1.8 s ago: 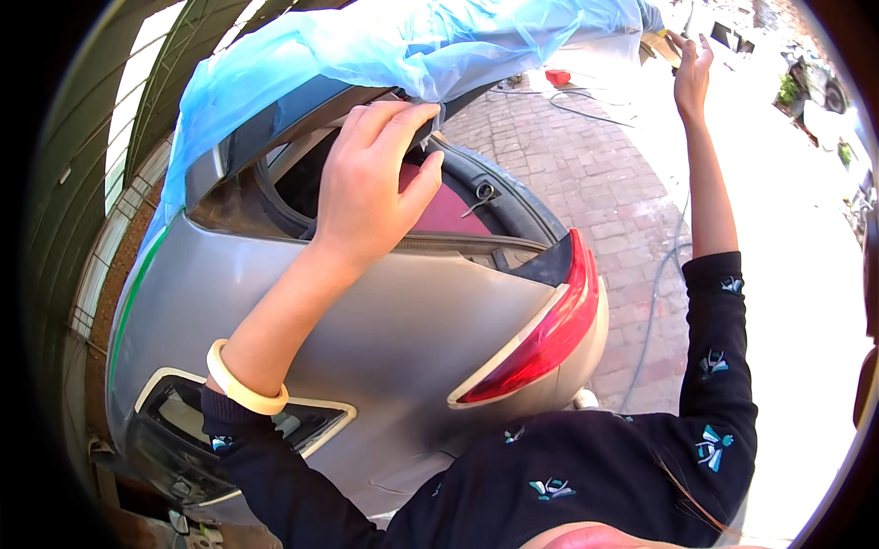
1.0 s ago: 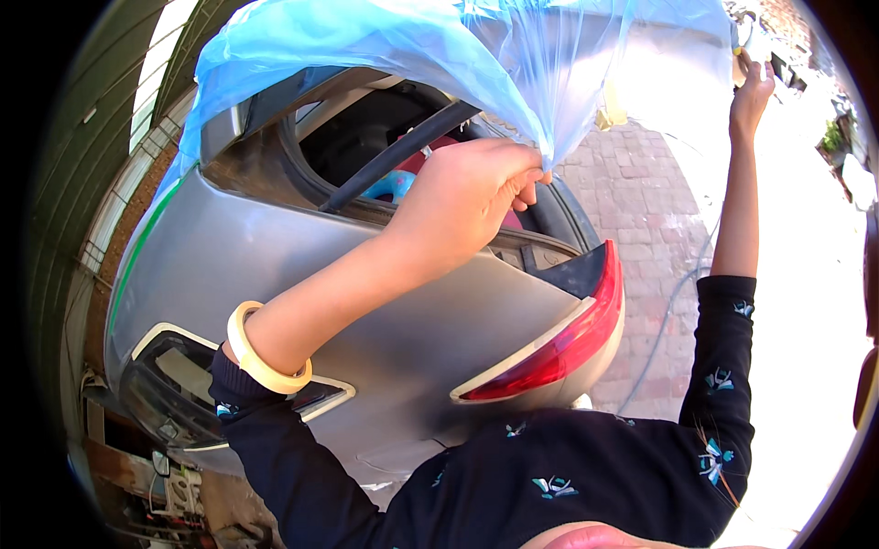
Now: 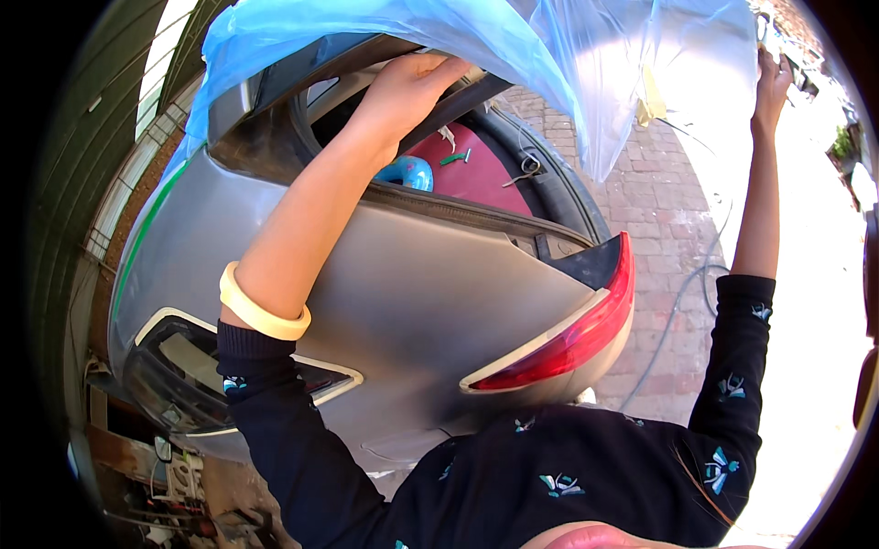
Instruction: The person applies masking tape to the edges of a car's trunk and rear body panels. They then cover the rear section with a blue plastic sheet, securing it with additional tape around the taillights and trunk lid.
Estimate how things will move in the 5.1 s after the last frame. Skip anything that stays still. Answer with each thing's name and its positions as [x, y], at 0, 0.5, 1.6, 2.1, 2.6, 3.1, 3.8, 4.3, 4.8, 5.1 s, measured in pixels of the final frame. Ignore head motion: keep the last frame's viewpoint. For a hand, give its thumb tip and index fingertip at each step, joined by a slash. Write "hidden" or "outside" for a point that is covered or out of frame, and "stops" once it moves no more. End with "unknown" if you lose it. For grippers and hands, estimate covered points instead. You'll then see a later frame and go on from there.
blue plastic sheet: [494, 34] [494, 34] [494, 34] [494, 34] [494, 34] [494, 34] [494, 34] [494, 34] outside outside
silver car trunk lid: [584, 41] [589, 37] [588, 20] [577, 10] outside outside outside outside outside outside
small piece of masking tape: hidden hidden hidden hidden [793, 121] [722, 269] [734, 175] [754, 80] [765, 15] [769, 19]
left hand: [467, 68]/[462, 81] [483, 67]/[487, 92] [515, 166]/[508, 165] [649, 294]/[670, 274] [700, 369]/[693, 375] [699, 313]/[698, 300] [696, 229]/[688, 191] [658, 43]/[619, 12] [701, 28]/[680, 30] [703, 37]/[701, 42]
right hand: [762, 52]/[779, 57] [763, 50]/[778, 54] [765, 48]/[774, 49] [765, 51]/[773, 40] [771, 149]/[784, 126] [714, 303]/[725, 271] [732, 204]/[740, 179] [728, 101]/[764, 87] [769, 31]/[768, 22] [767, 34]/[769, 25]

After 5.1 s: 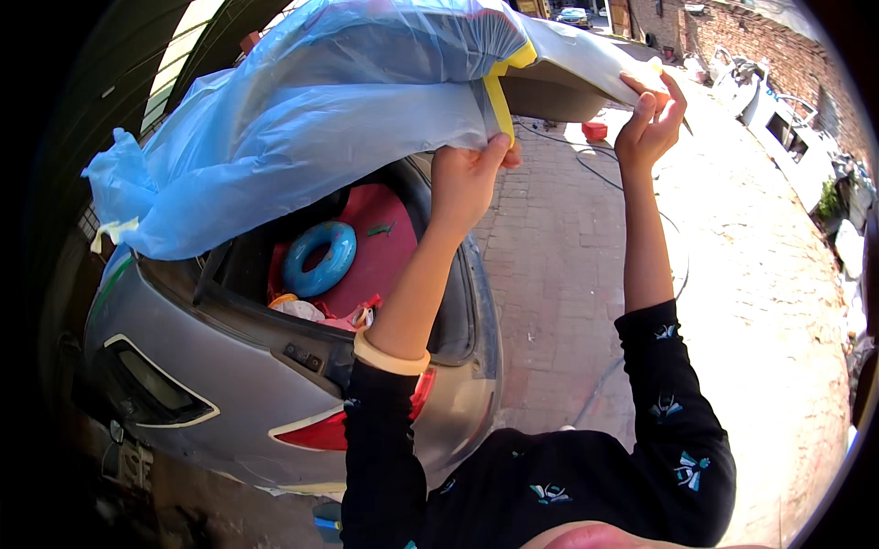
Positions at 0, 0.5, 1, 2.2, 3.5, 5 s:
blue plastic sheet: [309, 124] [362, 53] [279, 78] [272, 50] [210, 97] [250, 49]
silver car trunk lid: [419, 89] [452, 57] [487, 68] [501, 42] [501, 42] [367, 34]
small piece of masking tape: [655, 65] [654, 69] [654, 54] hidden outside hidden
left hand: [503, 133]/[512, 138] [511, 133]/[515, 141] [488, 78]/[502, 76] [498, 24]/[512, 5] outside [246, 109]/[200, 95]
right hand: [645, 91]/[660, 73] [636, 94]/[654, 75] [633, 73]/[654, 61] [513, 40]/outside outside [627, 40]/[684, 47]

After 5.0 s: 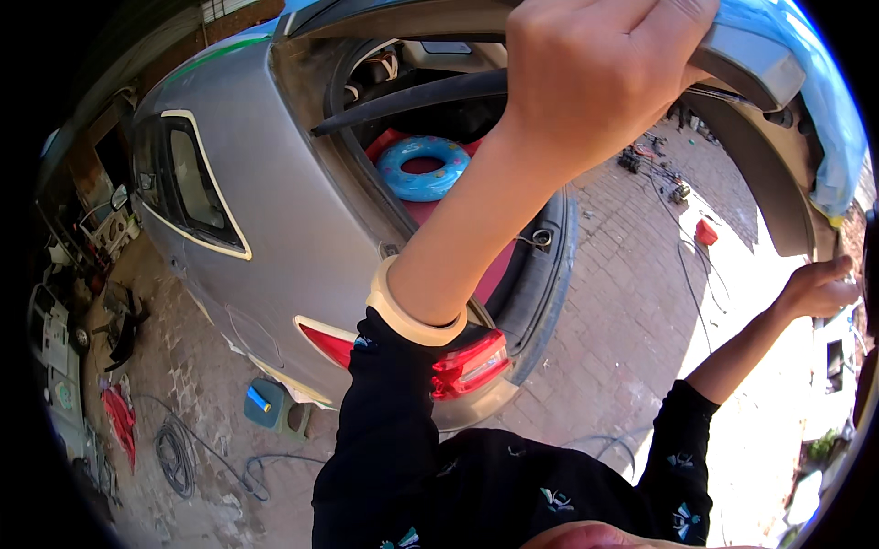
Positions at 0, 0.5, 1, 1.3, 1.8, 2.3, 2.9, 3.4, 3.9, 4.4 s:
blue plastic sheet: [810, 75] [810, 75] [723, 161] [606, 193] [584, 233] [578, 228] [594, 252] [589, 203] [598, 178] [589, 174]
silver car trunk lid: [755, 89] [746, 122] [693, 164] [606, 215] [581, 247] [578, 237] [599, 251] [599, 233] [577, 229] [577, 229]
small piece of masking tape: hidden [861, 226] [769, 287] [710, 313] [672, 321] [661, 313] [663, 309] [687, 191] [640, 135] [625, 142]
left hand: [693, 41]/outside [634, 34]/outside [591, 116]/[636, 89] [527, 230]/[566, 220] [500, 267]/[529, 249] [554, 347]/[530, 324] [637, 327]/[575, 306] [640, 305]/[579, 304] [625, 322]/[590, 299] [596, 316]/[586, 310]
right hand: [843, 256]/[852, 277] [838, 220]/[846, 228] [775, 272]/[790, 267] [689, 317]/[709, 313] [650, 325]/[670, 322] [646, 333]/[662, 317] [656, 336]/[667, 310] [670, 277]/[686, 178] [636, 212]/[639, 128] [637, 216]/[630, 136]

